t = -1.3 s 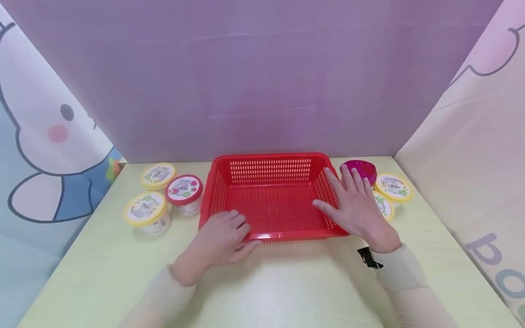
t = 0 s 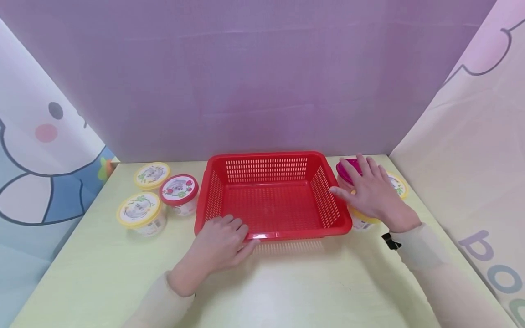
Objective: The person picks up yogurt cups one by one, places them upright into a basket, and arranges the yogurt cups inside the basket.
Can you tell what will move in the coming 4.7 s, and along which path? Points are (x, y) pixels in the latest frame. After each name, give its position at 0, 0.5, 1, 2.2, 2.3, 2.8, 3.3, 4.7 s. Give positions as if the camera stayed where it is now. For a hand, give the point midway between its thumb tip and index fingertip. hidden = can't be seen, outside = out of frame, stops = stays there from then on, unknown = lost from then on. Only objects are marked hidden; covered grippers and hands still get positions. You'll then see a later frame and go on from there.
yogurt cup with yellow lid: (396, 188) (396, 188) (396, 188) (387, 188) (387, 188) (387, 188) (384, 185) (388, 171)
right hand: (337, 176) (350, 173) (366, 172) (372, 180) (372, 180) (372, 181) (374, 178) (378, 158)

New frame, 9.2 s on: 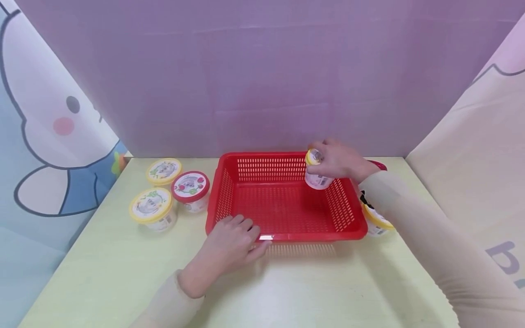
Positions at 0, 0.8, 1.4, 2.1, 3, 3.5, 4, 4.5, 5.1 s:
yogurt cup with yellow lid: (321, 169) (314, 177) stops
yogurt cup with yellow lid: (377, 219) (377, 219) (377, 219) (377, 219) (377, 219) (377, 219) (377, 219) (377, 219) (389, 215)
right hand: (306, 162) (299, 169) (298, 179) (296, 172) (327, 165) (349, 170) (363, 183) (369, 194) (366, 207)

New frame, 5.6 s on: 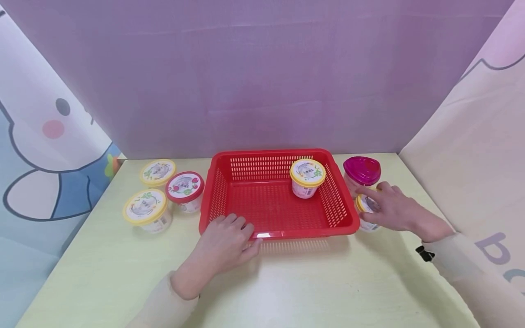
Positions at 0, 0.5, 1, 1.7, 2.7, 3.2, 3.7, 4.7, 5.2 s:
yogurt cup with yellow lid: (373, 210) (373, 210) (373, 207) (375, 194) (366, 180) (350, 182) (334, 187) (316, 207) (315, 211)
right hand: (355, 205) (356, 203) (359, 202) (363, 188) (353, 171) (338, 173) (321, 181) (300, 204) (299, 207)

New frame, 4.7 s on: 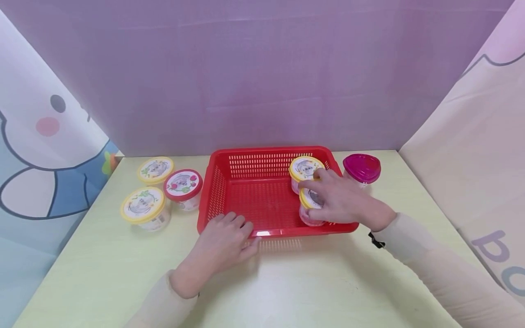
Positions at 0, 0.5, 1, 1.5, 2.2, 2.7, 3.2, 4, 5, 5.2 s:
right hand: (300, 202) (298, 205) (296, 209) (297, 209) (300, 202) (312, 184) (328, 169) (347, 159) stops

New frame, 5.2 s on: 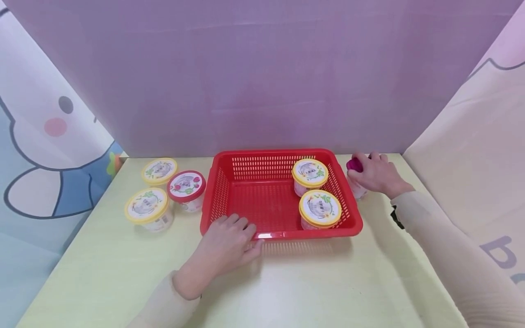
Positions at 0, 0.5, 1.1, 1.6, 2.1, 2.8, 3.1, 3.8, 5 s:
yogurt cup with magenta lid: (360, 178) (362, 176) (359, 170) (358, 165) (358, 158) (342, 162) (334, 164) (314, 171) (286, 189)
right hand: (351, 166) (354, 164) (349, 159) (349, 152) (348, 144) (331, 148) (322, 150) (300, 160) (274, 181)

